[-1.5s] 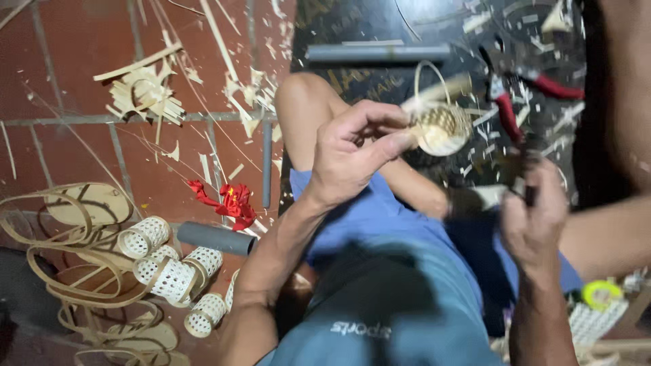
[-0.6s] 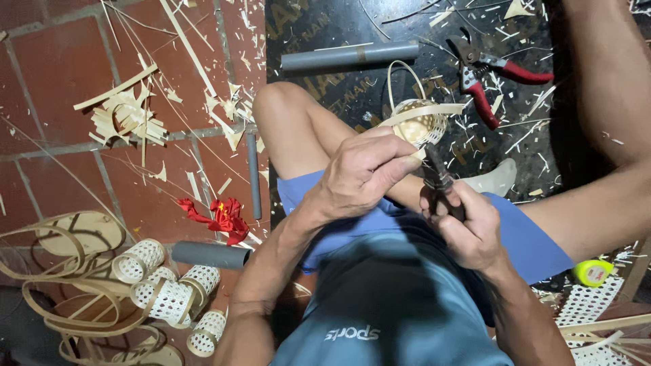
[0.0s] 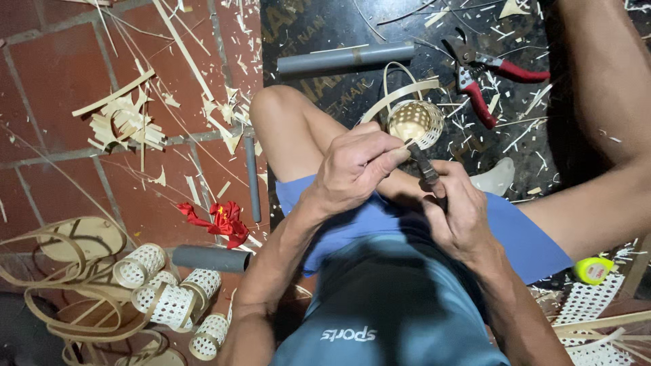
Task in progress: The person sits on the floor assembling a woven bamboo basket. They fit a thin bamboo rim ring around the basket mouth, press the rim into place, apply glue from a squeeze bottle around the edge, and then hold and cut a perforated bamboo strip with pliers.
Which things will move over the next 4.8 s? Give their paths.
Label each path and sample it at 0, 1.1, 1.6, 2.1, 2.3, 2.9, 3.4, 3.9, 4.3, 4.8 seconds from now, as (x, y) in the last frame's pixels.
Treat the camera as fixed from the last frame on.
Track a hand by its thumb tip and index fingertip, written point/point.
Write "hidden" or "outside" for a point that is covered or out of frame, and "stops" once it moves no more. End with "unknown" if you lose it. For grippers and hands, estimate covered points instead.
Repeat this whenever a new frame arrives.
small woven bamboo basket: (415, 124) (415, 124) (415, 124) (415, 124) (416, 139) (410, 133) stops
wide curved bamboo rim strip: (392, 97) (351, 84) (329, 112) (325, 116) (319, 122) (365, 135) (421, 157) (414, 116) stops
dark-handled cutting pliers: (428, 173) (502, 43) (504, 64) (504, 64) (504, 64) hidden hidden hidden hidden hidden
thin curved bamboo strip: (396, 63) (396, 63) (373, 108) hidden hidden hidden hidden hidden hidden hidden
left hand: (398, 156)/(401, 152) (273, 116)/(284, 112) (240, 147)/(249, 139) (234, 159)/(239, 149) (233, 159)/(239, 150) (281, 155)/(291, 150) (371, 175)/(374, 172) (392, 165)/(400, 159) (392, 163)/(391, 162) (391, 164)/(390, 162)
right hand: (431, 197)/(439, 192) (452, 66)/(454, 62) (371, 80)/(389, 62) (383, 85)/(387, 77) (409, 122)/(414, 114) (457, 132)/(457, 127) (467, 191)/(459, 176) (421, 181)/(420, 172) (425, 177)/(419, 166) (428, 175)/(418, 163)

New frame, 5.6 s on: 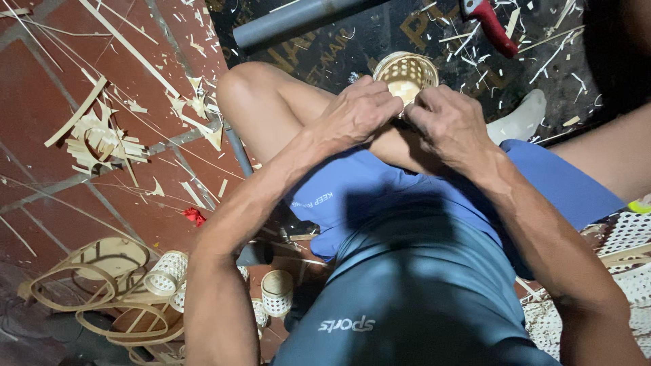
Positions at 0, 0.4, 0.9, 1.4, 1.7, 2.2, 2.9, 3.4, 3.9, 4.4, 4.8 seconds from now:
wide curved bamboo rim strip: (407, 54) (405, 52) (402, 53) (403, 58) (403, 60) (400, 70) (400, 70) (404, 60) (409, 52) (406, 51) (410, 45)
left hand: (389, 117)/(390, 112) (389, 118)/(388, 115) (386, 121)/(388, 114) (393, 120)/(385, 119) (390, 125)/(392, 116) (387, 120)/(390, 111) (394, 127)/(402, 111) (383, 119)/(390, 111) (381, 110)/(386, 96) (388, 87)/(383, 57) (388, 95)/(378, 62)
right hand: (420, 127)/(411, 112) (421, 122)/(415, 110) (422, 118)/(414, 106) (419, 123)/(412, 111) (417, 123)/(407, 113) (421, 126)/(420, 113) (420, 125)/(424, 118) (412, 121)/(411, 115) (415, 120)/(417, 113) (411, 121)/(408, 114) (468, 67)/(463, 70)

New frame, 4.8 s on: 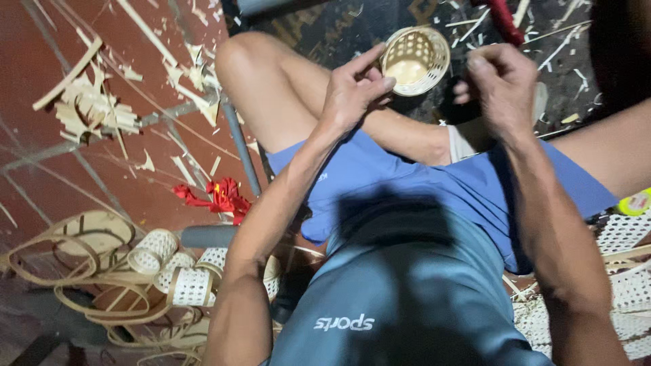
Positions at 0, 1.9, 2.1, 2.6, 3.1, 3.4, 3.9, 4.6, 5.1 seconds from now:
small woven bamboo basket: (415, 61) (418, 83) (419, 84) (413, 79) (412, 80) (418, 85) (420, 88) (421, 93) (417, 98)
wide curved bamboo rim strip: (417, 28) (417, 61) (419, 60) (412, 54) (411, 59) (416, 62) (416, 68) (416, 76) (414, 74)
thin curved bamboo strip: hidden hidden outside (478, 140) (448, 176) (445, 129) (444, 129) (451, 142) (416, 162)
left hand: (391, 79)/(383, 45) (391, 96)/(387, 74) (388, 87)/(388, 67) (396, 107)/(409, 95) (402, 107)/(410, 100) (397, 84)/(397, 68) (403, 92)/(404, 79) (409, 81)/(406, 82) (404, 81)/(403, 84)

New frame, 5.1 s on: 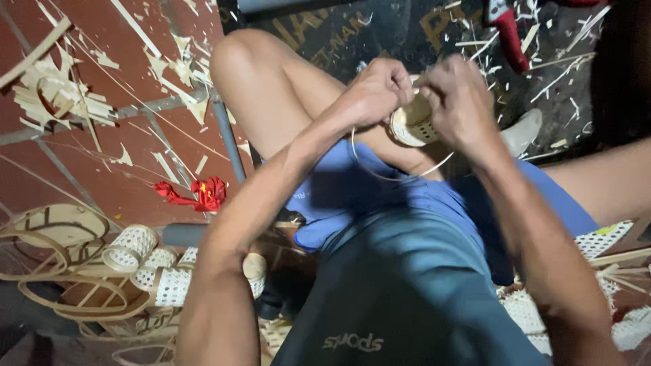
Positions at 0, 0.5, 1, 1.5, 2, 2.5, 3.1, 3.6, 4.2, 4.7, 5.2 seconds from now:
small woven bamboo basket: (417, 114) (415, 107) (413, 110) (412, 110) (411, 112) (420, 108) (419, 118) (418, 118) (420, 106) (420, 117) (418, 129)
wide curved bamboo rim strip: (417, 89) (417, 88) (418, 86) (413, 88) (412, 92) (419, 82) (419, 101) (416, 125) (416, 83) (419, 95) (420, 121)
thin curved bamboo strip: (412, 177) (429, 151) (426, 161) (424, 158) (420, 158) (473, 150) (468, 157) (458, 191) (426, 81) (481, 165) (470, 181)
left hand: (406, 95)/(404, 97) (398, 98)/(400, 93) (405, 86)/(408, 83) (401, 96)/(397, 86) (405, 98)/(398, 89) (403, 114)/(394, 100) (409, 106)/(404, 97) (410, 134)/(402, 121) (404, 110)/(394, 106) (405, 113)/(397, 106) (405, 124)/(402, 112)
right hand: (425, 94)/(421, 84) (441, 89)/(439, 85) (429, 86)/(434, 88) (426, 103)/(424, 84) (424, 99)/(422, 84) (430, 75)/(432, 75) (428, 99)/(428, 87) (432, 124)/(437, 110) (431, 86)/(437, 78) (431, 98)/(425, 88) (429, 135)/(436, 116)

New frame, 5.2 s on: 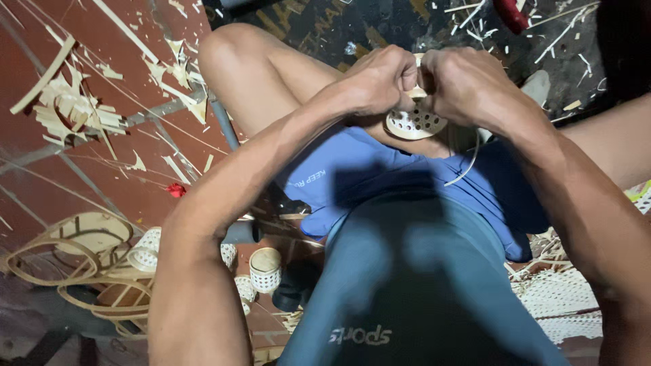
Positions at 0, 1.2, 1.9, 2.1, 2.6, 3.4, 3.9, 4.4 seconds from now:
small woven bamboo basket: (416, 102) (412, 86) (410, 87) (411, 91) (410, 97) (413, 93) (412, 81) (403, 85)
wide curved bamboo rim strip: (417, 94) (409, 63) (407, 66) (409, 70) (410, 103) (414, 122) (408, 75) (395, 67)
thin curved bamboo strip: (476, 150) (470, 119) (486, 122) (477, 124) (459, 146) (430, 98) (412, 70) (393, 65)
left hand: (403, 99)/(398, 86) (400, 75)/(393, 63) (397, 81)/(392, 69) (400, 82)/(396, 70) (396, 113)/(389, 96) (405, 124)/(402, 114) (407, 101)/(394, 95) (390, 87)/(378, 82)
right hand: (428, 107)/(433, 86) (424, 66)/(418, 55) (434, 68)/(422, 56) (426, 75)/(424, 64) (417, 114)/(429, 100) (419, 130)/(430, 114) (425, 65)/(428, 60) (407, 65)/(406, 56)

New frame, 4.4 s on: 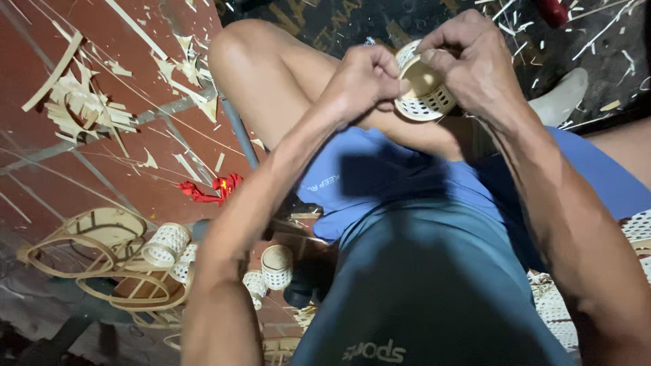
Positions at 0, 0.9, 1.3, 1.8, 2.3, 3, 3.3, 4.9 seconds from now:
small woven bamboo basket: (424, 81) (439, 89) (436, 96) (434, 87) (433, 87) (435, 85) (435, 86) (445, 98)
wide curved bamboo rim strip: (416, 61) (428, 66) (431, 76) (427, 65) (432, 60) (429, 61) (429, 62) (440, 69)
thin curved bamboo strip: (414, 59) (424, 65) (428, 75) (426, 62) (429, 53) (427, 59) (427, 59) (433, 70)
left hand: (409, 83)/(397, 77) (415, 96)/(405, 91) (417, 84)/(411, 79) (417, 81)/(404, 74) (426, 61)/(414, 59) (413, 71)/(408, 68) (417, 68)/(411, 67) (413, 91)/(410, 85)
right hand: (430, 59)/(429, 49) (443, 64)/(436, 56) (440, 78)/(434, 66) (445, 61)/(441, 52) (441, 51)/(437, 43) (443, 50)/(440, 43) (443, 52)/(436, 48) unknown

